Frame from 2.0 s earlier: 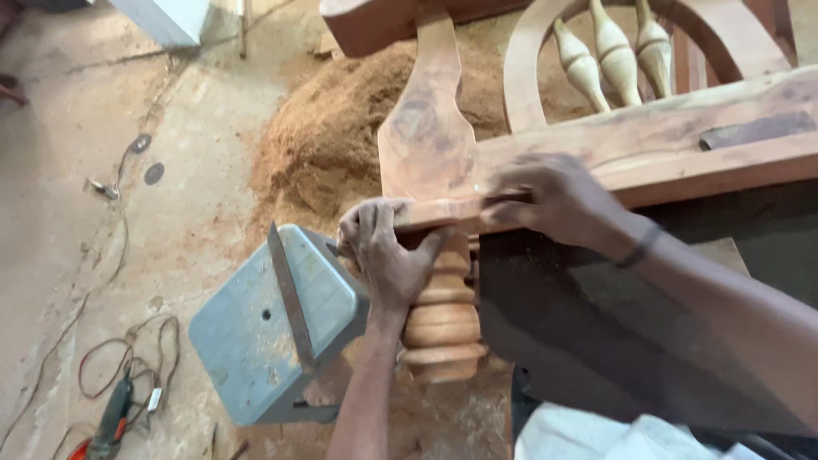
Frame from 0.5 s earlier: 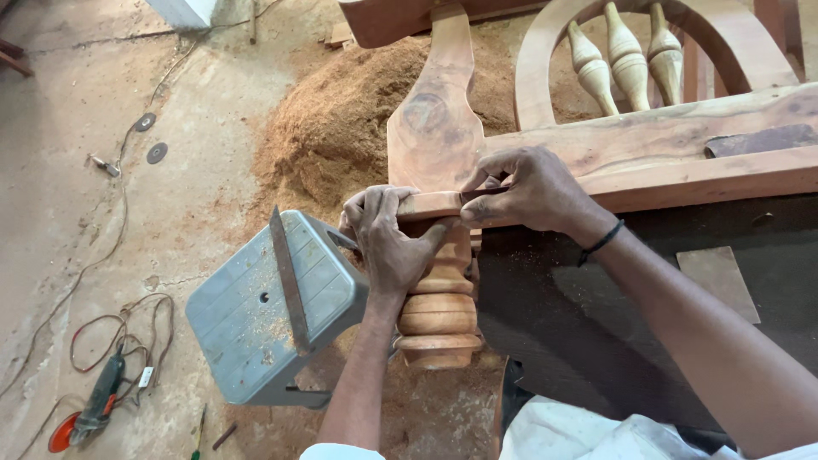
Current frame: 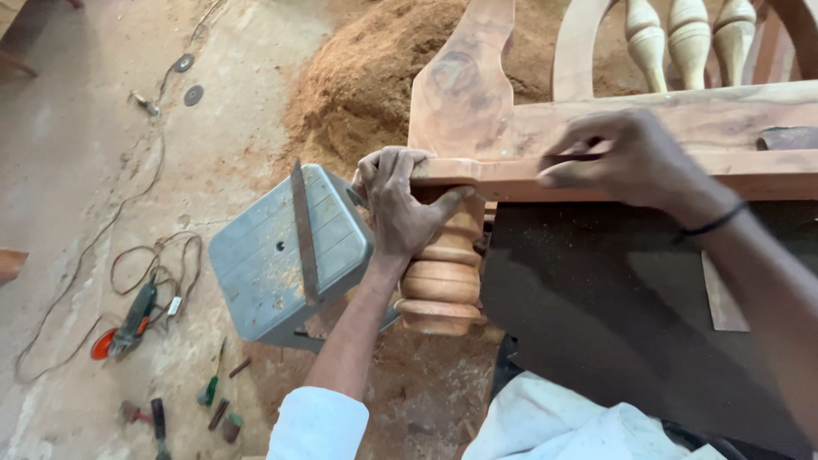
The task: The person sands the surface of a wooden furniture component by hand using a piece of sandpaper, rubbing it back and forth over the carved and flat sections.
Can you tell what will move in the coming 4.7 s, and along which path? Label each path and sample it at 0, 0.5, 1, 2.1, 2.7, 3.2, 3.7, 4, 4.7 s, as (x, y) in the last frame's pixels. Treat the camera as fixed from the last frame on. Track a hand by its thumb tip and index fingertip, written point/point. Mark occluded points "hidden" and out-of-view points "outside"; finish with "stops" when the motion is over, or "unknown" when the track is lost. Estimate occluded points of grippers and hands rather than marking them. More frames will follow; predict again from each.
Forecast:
small folded dark brown sandpaper: (565, 160) (588, 141) (588, 133) (570, 134) outside outside outside hidden hidden
left hand: (474, 192)/(427, 164) (529, 231)/(509, 153) (488, 237)/(465, 168) (498, 180)/(445, 162) (517, 188)/(502, 147) (793, 167)/(797, 128) (588, 184)/(574, 162) (480, 198)/(435, 167) (482, 197)/(431, 173)
right hand: (549, 181)/(548, 163) (575, 151)/(585, 137) (581, 138)/(593, 126) (553, 143)/(560, 127) (813, 113)/outside outside outside outside outside

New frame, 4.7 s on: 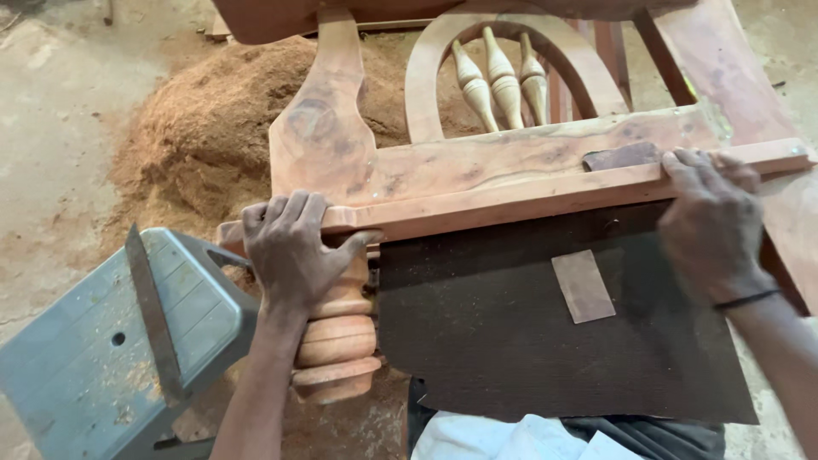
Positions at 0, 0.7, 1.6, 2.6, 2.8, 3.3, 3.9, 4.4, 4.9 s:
right hand: (670, 178)/(650, 158) (601, 180)/(580, 164) (400, 233)/(374, 212) (659, 188)/(631, 167) (435, 229)/(415, 210) (655, 178)/(635, 159) (634, 185)/(616, 163) (680, 172)/(652, 149) (429, 222)/(412, 190)

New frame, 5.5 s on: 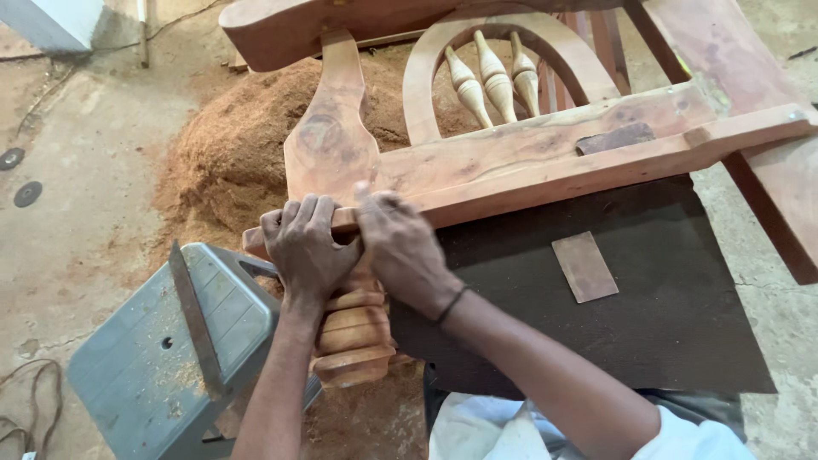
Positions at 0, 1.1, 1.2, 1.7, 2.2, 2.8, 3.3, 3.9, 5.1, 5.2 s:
left hand: (368, 219)/(335, 217) (392, 228)/(334, 215) (387, 231)/(333, 219) (390, 229)/(334, 213) (380, 232)/(339, 213) (367, 218)/(335, 214) (383, 232)/(335, 216) (388, 228)/(335, 213) (380, 226)/(336, 209) (381, 226)/(335, 212)
right hand: (374, 221)/(360, 201) (647, 186)/(660, 130) (592, 213)/(588, 156) (586, 211)/(575, 160) (448, 238)/(418, 204) (406, 248)/(382, 210) (621, 191)/(622, 141) (635, 171)/(635, 128) (411, 239)/(384, 200) (402, 243)/(378, 203)

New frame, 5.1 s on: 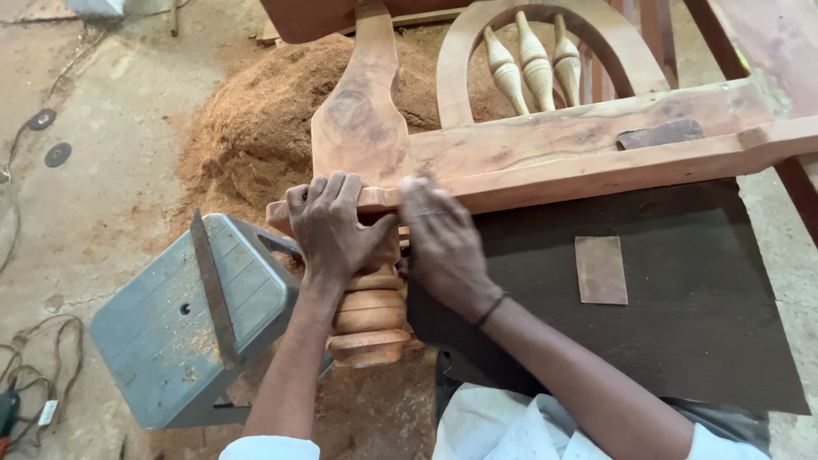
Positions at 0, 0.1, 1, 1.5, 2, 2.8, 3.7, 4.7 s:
left hand: (404, 214)/(361, 194) (405, 214)/(359, 197) (404, 216)/(359, 198) (417, 222)/(361, 205) (419, 226)/(361, 206) (416, 224)/(362, 205) stops
right hand: (434, 229)/(410, 188) (425, 233)/(404, 190) (512, 227)/(486, 184) (708, 197)/(709, 132) (706, 194)/(709, 132) (702, 199)/(701, 145) (716, 197)/(705, 140) (720, 166)/(703, 132)

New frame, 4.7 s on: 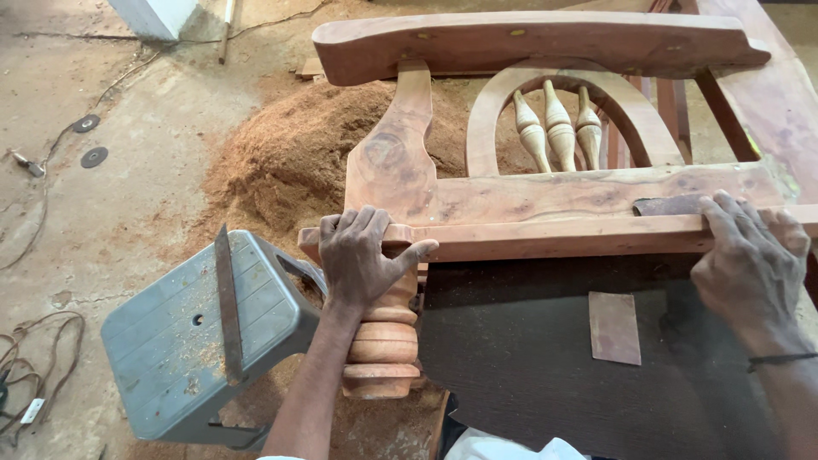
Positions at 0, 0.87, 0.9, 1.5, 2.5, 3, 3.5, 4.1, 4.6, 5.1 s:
right hand: (728, 239)/(712, 206) (661, 251)/(637, 213) (680, 251)/(654, 213) (705, 270)/(698, 221) (692, 281)/(684, 229) (693, 255)/(673, 228) (700, 268)/(682, 221) (694, 262)/(680, 215) (706, 264)/(693, 228) (711, 257)/(694, 221)

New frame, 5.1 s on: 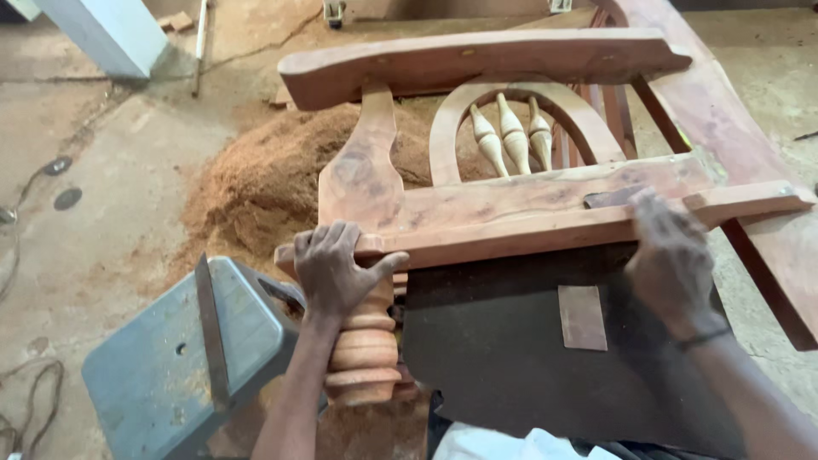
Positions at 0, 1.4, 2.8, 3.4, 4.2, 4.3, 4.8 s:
left hand: (410, 262)/(359, 244) (402, 259)/(351, 252) (398, 256)/(346, 251) (393, 247)/(357, 236) (387, 253)/(348, 239) (387, 255)/(343, 238) (392, 233)/(360, 231)
right hand: (654, 230)/(636, 199) (495, 248)/(484, 213) (654, 217)/(637, 191) (403, 247)/(397, 218) (415, 248)/(409, 222) (508, 245)/(501, 231) (399, 242)/(390, 210)

